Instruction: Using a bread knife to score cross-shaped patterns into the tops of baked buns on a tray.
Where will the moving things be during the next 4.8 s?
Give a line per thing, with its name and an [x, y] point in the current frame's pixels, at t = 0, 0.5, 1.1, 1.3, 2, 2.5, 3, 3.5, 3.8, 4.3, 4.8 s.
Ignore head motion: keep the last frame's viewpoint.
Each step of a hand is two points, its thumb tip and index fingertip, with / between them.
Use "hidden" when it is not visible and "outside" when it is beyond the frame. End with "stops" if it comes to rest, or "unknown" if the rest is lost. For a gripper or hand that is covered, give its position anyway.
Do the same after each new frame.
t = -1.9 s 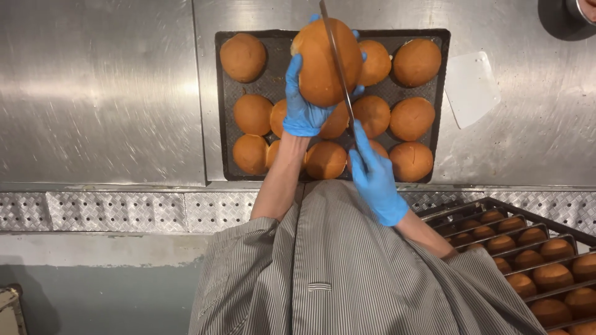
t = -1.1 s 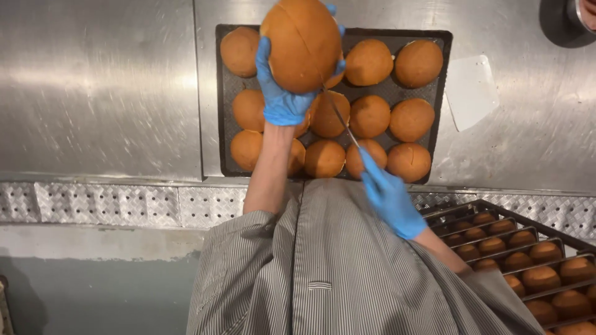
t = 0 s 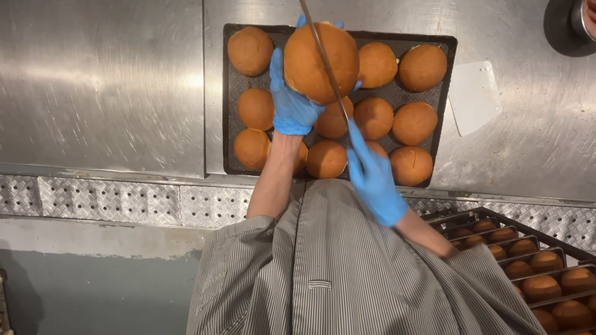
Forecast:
long bread knife: [332, 78] [332, 90] [377, 132] [388, 90] [341, 82] [341, 87] [335, 70] [340, 127] [394, 115] [391, 107] [366, 97]
round golden bun: [321, 62] [324, 66] [278, 35] [310, 46] [319, 49] [325, 56] [321, 58] [279, 42] [291, 57] stops
left hand: [281, 59]/[307, 34] [279, 62]/[305, 46] [242, 46]/[272, 22] [256, 50]/[290, 24] [277, 53]/[305, 25] [287, 56]/[310, 31] [283, 58]/[310, 40] [252, 44]/[275, 32] [271, 59]/[280, 63] [264, 120]/[253, 104] [265, 113]/[263, 96]
right hand: [348, 153]/[351, 119] [348, 159]/[348, 129] [398, 197]/[394, 169] [395, 170]/[399, 142] [349, 148]/[353, 113] [347, 152]/[352, 115] [339, 136]/[342, 100] [371, 184]/[369, 155] [406, 190]/[409, 158] [410, 179]/[412, 149] [382, 166]/[385, 134]

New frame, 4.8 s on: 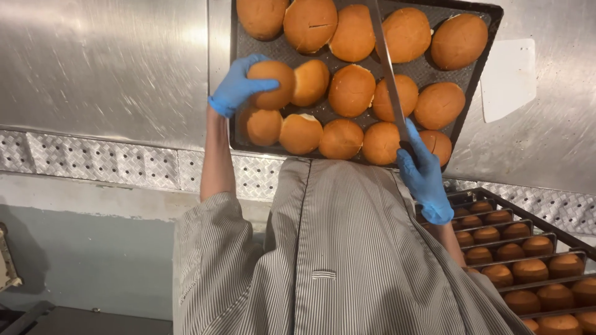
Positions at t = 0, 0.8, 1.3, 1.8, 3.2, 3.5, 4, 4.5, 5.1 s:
long bread knife: [389, 79] [365, 65] [299, 80] [323, 71] [326, 75] [337, 82] [342, 92] [347, 68] [351, 109]
round golden bun: [271, 85] [269, 76] [257, 94] [262, 97] [230, 92] [262, 77] [327, 85] [345, 75] [284, 29]
left hand: [275, 89]/[272, 69] [274, 75]/[267, 53] [258, 89]/[253, 75] [253, 87]/[266, 74] [197, 81]/[227, 41] [218, 71]/[249, 25] [272, 62]/[307, 26] [299, 64]/[331, 36] [243, 14]/outside
right hand: [398, 157]/[405, 123] [365, 129]/[365, 104] [329, 133]/[331, 130] [333, 127]/[333, 137] [338, 144]/[335, 128] [347, 160]/[364, 123] [347, 156]/[355, 125] [356, 146]/[362, 112] [384, 180]/[384, 151]

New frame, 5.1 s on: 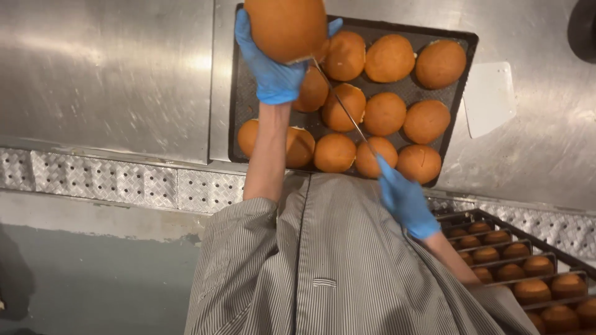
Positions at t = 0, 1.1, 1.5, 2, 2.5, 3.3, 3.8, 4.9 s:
long bread knife: [347, 113] [352, 57] [363, 128] [375, 77] [364, 84] [322, 130] [396, 106] [351, 75]
round golden bun: [286, 22] [347, 49] [313, 40] [353, 54] [347, 57] [246, 50] [259, 79] [264, 83]
round golden bun: [310, 89] [310, 89] [310, 89] [310, 89] [310, 89] [310, 89] [310, 89] [341, 62]
left hand: [249, 20]/outside [304, 46]/[336, 27] [276, 35]/outside [313, 42]/[337, 19] [311, 46]/[331, 19] [213, 52]/[236, 32] [280, 80]/[267, 57] [299, 53]/[348, 36]
right hand: [380, 181]/[378, 151] [359, 133]/[365, 95] [392, 190]/[390, 157] [377, 143]/[389, 105] [365, 154]/[371, 116] [363, 178]/[354, 149] [411, 176]/[414, 143] [358, 146]/[362, 113]

